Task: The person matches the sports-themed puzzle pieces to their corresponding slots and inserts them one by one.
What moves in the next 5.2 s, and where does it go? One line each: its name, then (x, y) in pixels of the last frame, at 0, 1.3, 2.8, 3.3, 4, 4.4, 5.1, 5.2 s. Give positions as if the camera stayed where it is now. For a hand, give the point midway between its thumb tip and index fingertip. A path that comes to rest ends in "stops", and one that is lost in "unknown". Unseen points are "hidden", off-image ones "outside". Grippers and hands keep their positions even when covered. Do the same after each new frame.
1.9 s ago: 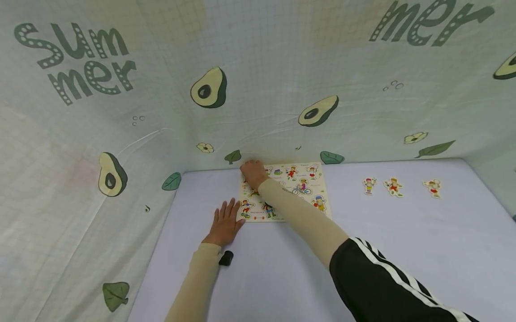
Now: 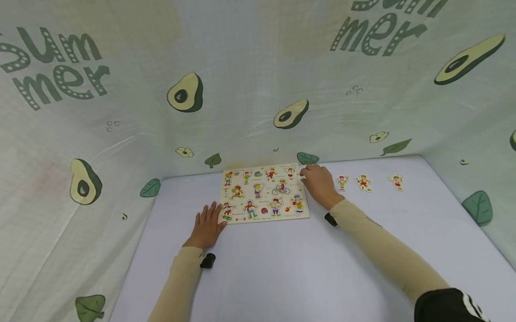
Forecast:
puzzle piece of child in yellow-green outfit: (342, 182) (341, 182) (321, 181) (299, 178) (270, 177) (259, 177) (246, 177) (246, 176)
right hand: (304, 179) (347, 184) (324, 179) (301, 177) (270, 176) (259, 176) (247, 177) (246, 176)

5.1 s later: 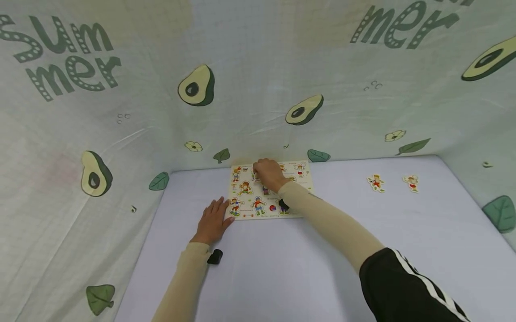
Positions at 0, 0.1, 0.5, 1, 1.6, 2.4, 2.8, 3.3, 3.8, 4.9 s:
right hand: (256, 174) (256, 173) (255, 173) (255, 173) (260, 171) (292, 173) (307, 178) (328, 182) (358, 188) (386, 189)

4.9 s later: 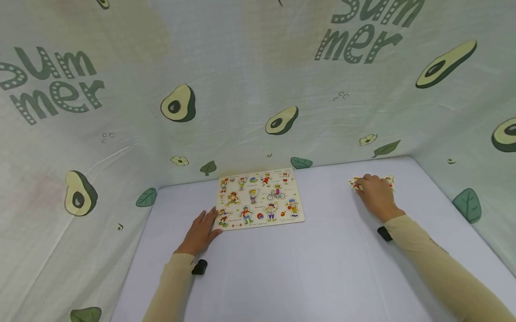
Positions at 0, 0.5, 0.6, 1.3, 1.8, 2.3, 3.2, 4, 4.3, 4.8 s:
puzzle piece of child in red kicking a football: (356, 184) (355, 184) (355, 184) (355, 184) (354, 184) (354, 184) (317, 179) (280, 178) (272, 179) (265, 180)
right hand: (363, 190) (361, 190) (361, 189) (360, 188) (362, 185) (362, 184) (322, 177) (284, 176) (275, 176) (269, 178)

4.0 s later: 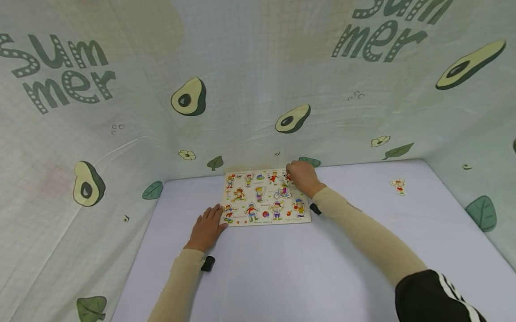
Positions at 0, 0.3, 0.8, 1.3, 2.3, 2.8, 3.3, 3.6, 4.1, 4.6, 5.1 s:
puzzle piece of child in red kicking a football: (288, 177) (279, 178) (272, 178) stops
right hand: (292, 175) (283, 174) (277, 176) (275, 176) (281, 174) (303, 175) (344, 180) (365, 182) (389, 185) (398, 186) (405, 186)

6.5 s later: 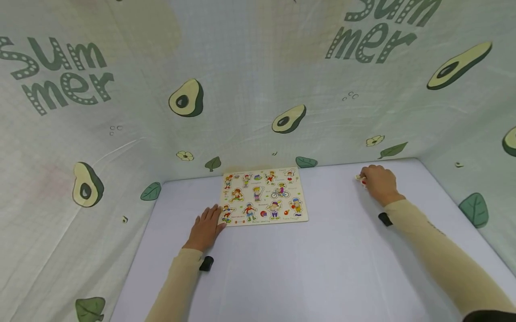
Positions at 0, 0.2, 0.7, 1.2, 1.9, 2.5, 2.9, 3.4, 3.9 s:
puzzle piece of child in red shorts: (360, 179) (349, 178) (323, 176) (301, 174) (290, 175) stops
right hand: (369, 178) (356, 177) (327, 176) (305, 174) (292, 174) (291, 175) (298, 174) (320, 179) (349, 190)

